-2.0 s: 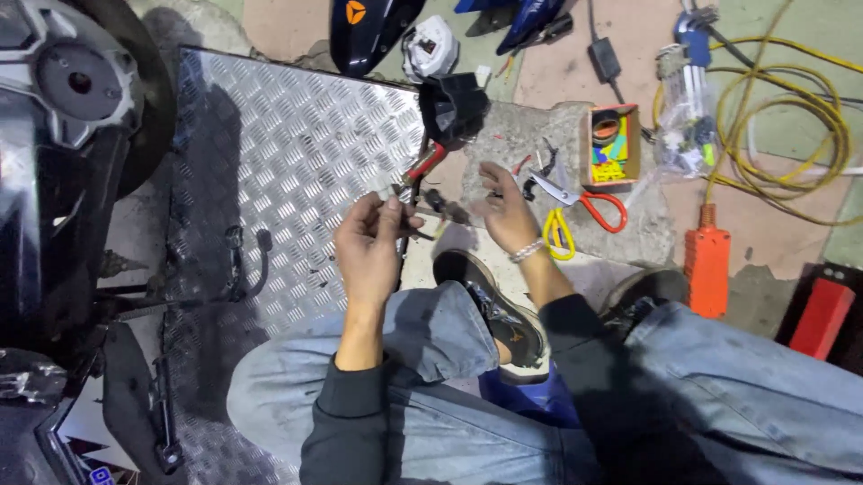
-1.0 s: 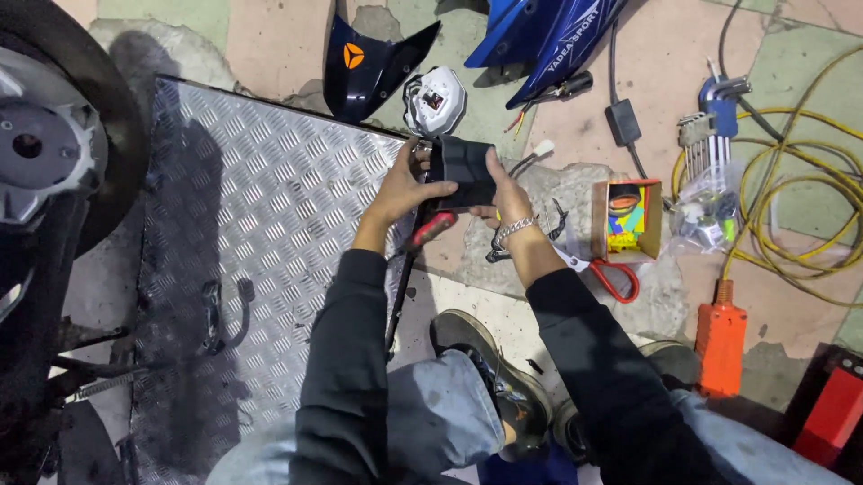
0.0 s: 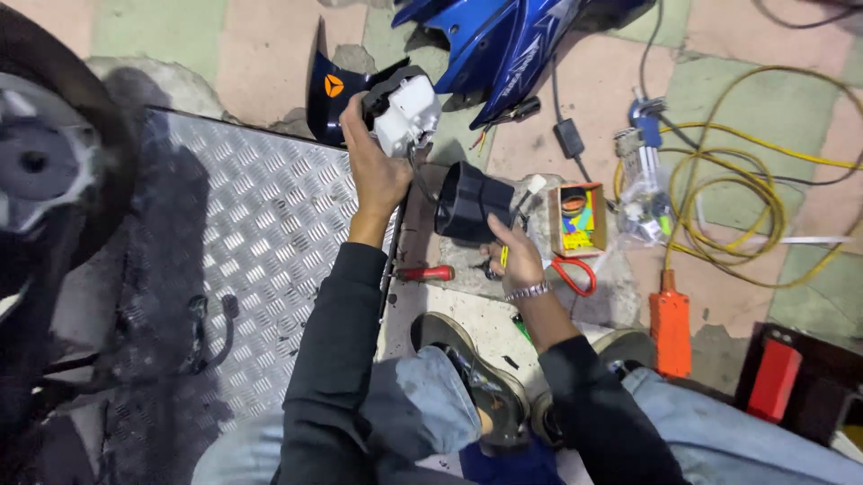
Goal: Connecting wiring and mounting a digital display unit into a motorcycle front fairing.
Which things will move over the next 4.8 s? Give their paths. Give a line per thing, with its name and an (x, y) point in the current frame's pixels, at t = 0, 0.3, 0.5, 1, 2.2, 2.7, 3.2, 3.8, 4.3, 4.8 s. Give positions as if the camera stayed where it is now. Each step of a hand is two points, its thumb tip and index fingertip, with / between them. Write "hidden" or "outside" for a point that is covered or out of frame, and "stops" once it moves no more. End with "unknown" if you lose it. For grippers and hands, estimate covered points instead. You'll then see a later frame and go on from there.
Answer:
black plastic display housing: (473, 203) (523, 293) (510, 394) (641, 412) (598, 384) (605, 473) outside (589, 477) outside outside
digital display unit with gray bezel and white back: (402, 110) (386, 203) hidden hidden outside (521, 484) outside (515, 467) (514, 450) (504, 447)
black ignition switch with wire and white connector: (504, 251) (515, 352) (530, 416) (515, 424) (609, 394) (605, 426) (637, 452) outside outside outside
left hand: (426, 151)/(362, 94) (388, 191)/(297, 186) unknown
right hand: (495, 222)/(494, 217) (561, 297)/(532, 301) (569, 373)/(540, 370) (598, 393)/(581, 389) (547, 400)/(564, 417) (527, 434)/(543, 441) outside/(634, 458) outside outside outside/(590, 468)

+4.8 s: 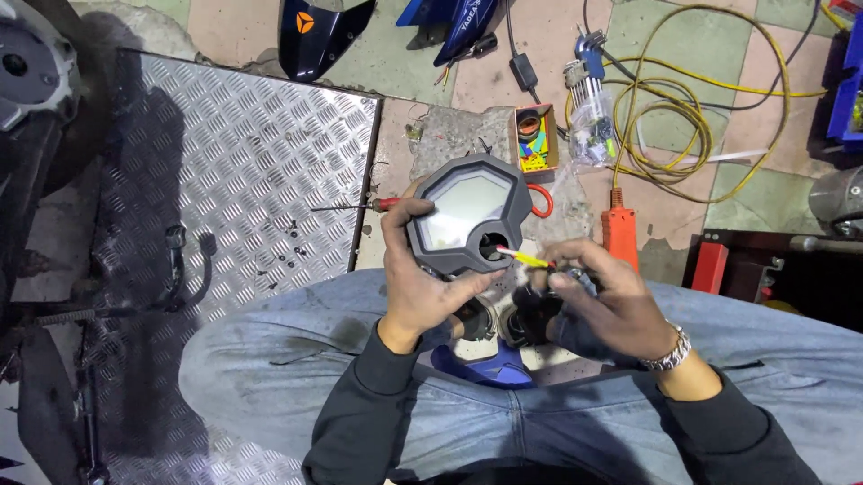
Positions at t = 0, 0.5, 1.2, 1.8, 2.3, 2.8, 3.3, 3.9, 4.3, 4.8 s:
black plastic display housing: (496, 284) hidden hidden outside stops
digital display unit with gray bezel and white back: (467, 216) (540, 282) (597, 435) (531, 323) (573, 320) (578, 309) (539, 300) (549, 303) stops
black ignition switch with wire and white connector: (542, 264) (602, 312) (665, 446) (638, 335) (646, 345) (720, 360) (609, 357) (613, 345) (613, 348) (600, 351)
left hand: (498, 273)/(423, 211) (539, 363)/(500, 246) outside/(547, 390) (538, 413)/(479, 286) (586, 411)/(523, 281) (593, 402)/(526, 257) (569, 383)/(498, 251) (578, 391)/(499, 252) (576, 389)/(495, 253) (583, 390)/(494, 251)
right hand: (548, 278)/(536, 254) (643, 327)/(633, 305) (704, 470)/(692, 456) (773, 341)/(695, 304) (735, 339)/(717, 341) (790, 406)/(700, 350) (629, 381)/(589, 315) (674, 351)/(630, 304) (670, 358)/(622, 309) (583, 306)/(679, 338)

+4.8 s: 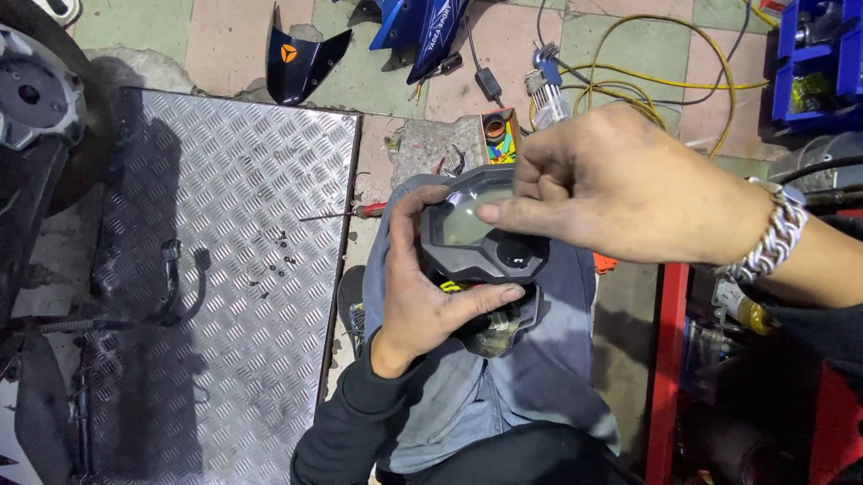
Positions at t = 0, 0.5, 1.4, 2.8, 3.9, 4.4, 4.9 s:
black plastic display housing: (499, 323) (499, 323) (499, 323) (499, 323) (499, 323) (499, 323) (502, 299)
digital display unit with gray bezel and white back: (483, 226) (481, 224) (481, 230) (497, 229) (509, 249) (509, 260) (501, 222)
black ignition switch with wire and white connector: (515, 248) (505, 245) (506, 244) (506, 237) (511, 252) (513, 266) (502, 242)
left hand: (515, 294)/(438, 194) (511, 293)/(439, 192) (506, 298)/(451, 200) (518, 261)/(501, 233) (506, 287)/(508, 243) (509, 300)/(508, 263) (493, 236)/(484, 200)
right hand: (498, 215)/(566, 228) (550, 271)/(495, 236) (531, 290)/(507, 233) (526, 279)/(529, 226) (519, 284)/(522, 246) (527, 299)/(519, 266) (506, 334)/(529, 248)

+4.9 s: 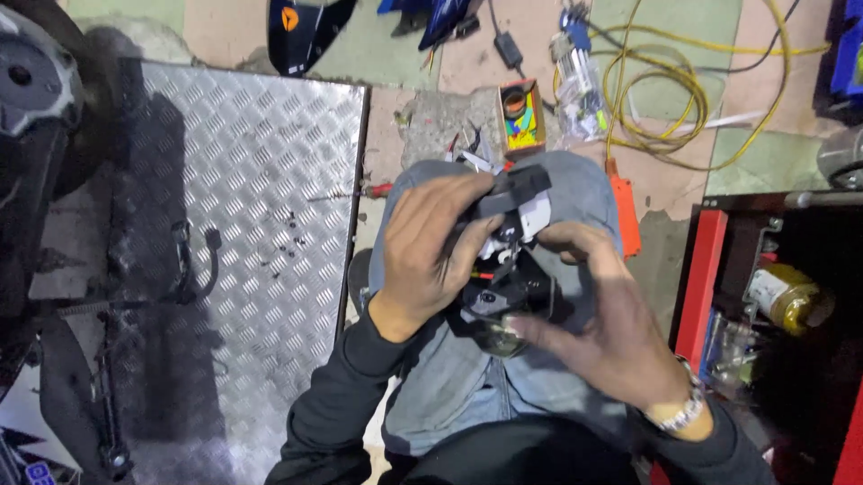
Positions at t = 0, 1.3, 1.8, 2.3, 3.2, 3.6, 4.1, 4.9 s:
black plastic display housing: (504, 307) (515, 317) (514, 304) (501, 301) (496, 312) (488, 313) (481, 313) (518, 324)
digital display unit with gray bezel and white back: (510, 205) (490, 207) stops
black ignition switch with wire and white connector: (510, 229) (499, 208) stops
left hand: (499, 223)/(489, 183) (485, 346)/(478, 348) (511, 314)/(497, 340) (509, 301)/(509, 328) (526, 310)/(519, 334) (496, 352)/(491, 368) (495, 385)/(475, 357) (469, 412)/(462, 389)
right hand: (511, 328)/(542, 234) (524, 370)/(550, 347) (557, 331)/(543, 270) (492, 338)/(540, 310) (477, 351)/(545, 278) (494, 332)/(540, 248) (523, 311)/(534, 241) (487, 346)/(552, 244)

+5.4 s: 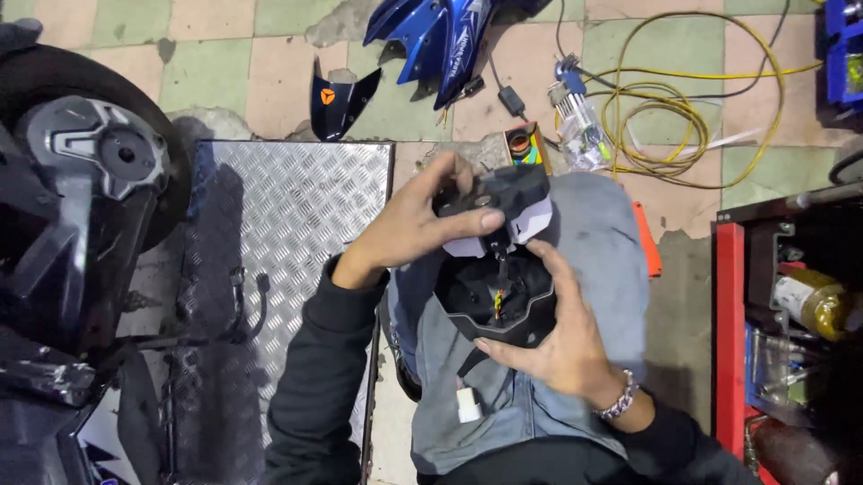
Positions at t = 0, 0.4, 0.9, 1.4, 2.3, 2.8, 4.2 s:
black plastic display housing: (496, 296) (552, 206) (558, 184) (524, 180) (493, 162) (501, 161) (489, 145)
digital display unit with gray bezel and white back: (495, 209) (482, 167) (492, 160) (476, 163) (466, 154) (490, 145) (463, 121)
black ignition switch with wire and white connector: (496, 232) (469, 227) (484, 206) (462, 207) (457, 196) (495, 182) hidden
left hand: (493, 225)/(464, 197) (494, 275)/(460, 53) (505, 245)/(489, 63) (503, 247)/(473, 69) (480, 219)/(444, 78) (509, 209)/(456, 46) (479, 130)/(430, 56)
right hand: (489, 347)/(536, 245) (501, 267)/(571, 99) (508, 244)/(569, 101) (489, 238)/(533, 108) (503, 195)/(500, 112) (514, 114)/(495, 131) (455, 199)/(509, 67)

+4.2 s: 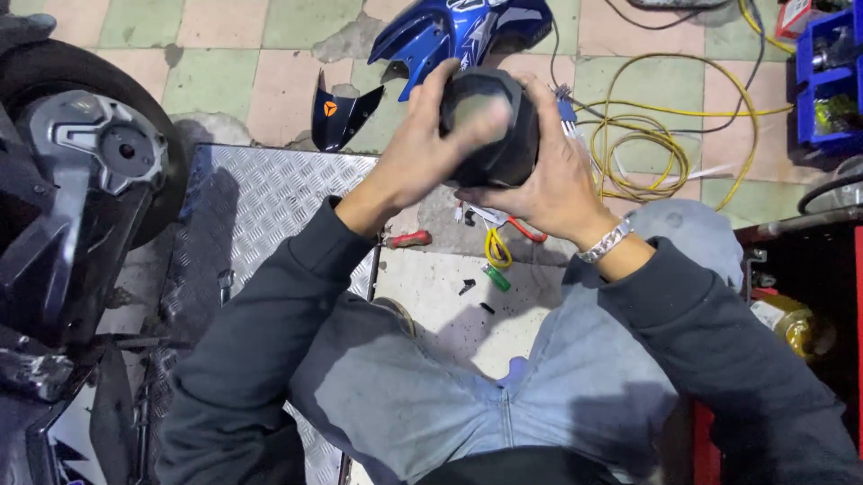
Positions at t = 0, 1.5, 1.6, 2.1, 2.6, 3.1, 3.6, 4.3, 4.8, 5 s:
black plastic display housing: (502, 145) (427, 169) (410, 184) (369, 206) (318, 220) (288, 251) (292, 282) (294, 298) (311, 255) (325, 248)
digital display unit with gray bezel and white back: (479, 121) (401, 161) (377, 175) (343, 200) (290, 218) (279, 256) (270, 290) (273, 308) (290, 276) (306, 270)
red-handled screwdriver: (391, 241) (391, 241) (391, 241) (391, 241) (391, 241) (391, 189) (335, 196) (306, 214) (294, 171) (289, 174)
left hand: (494, 128)/(452, 63) (436, 175)/(411, 127) (409, 195)/(382, 148) (341, 200)/(354, 195) (289, 221)/(311, 218) (256, 256)/(277, 248) (267, 290)/(280, 283) (268, 305)/(283, 305) (316, 268)/(278, 271) (333, 262)/(291, 264)
right hand: (466, 195)/(524, 74) (440, 221)/(441, 124) (445, 211)/(456, 127) (494, 284)/(491, 275) (448, 253)/(435, 242) (456, 254)/(453, 248) (395, 259)/(399, 251) (359, 261)/(358, 257) (345, 245)/(341, 238) (342, 241)/(336, 235)

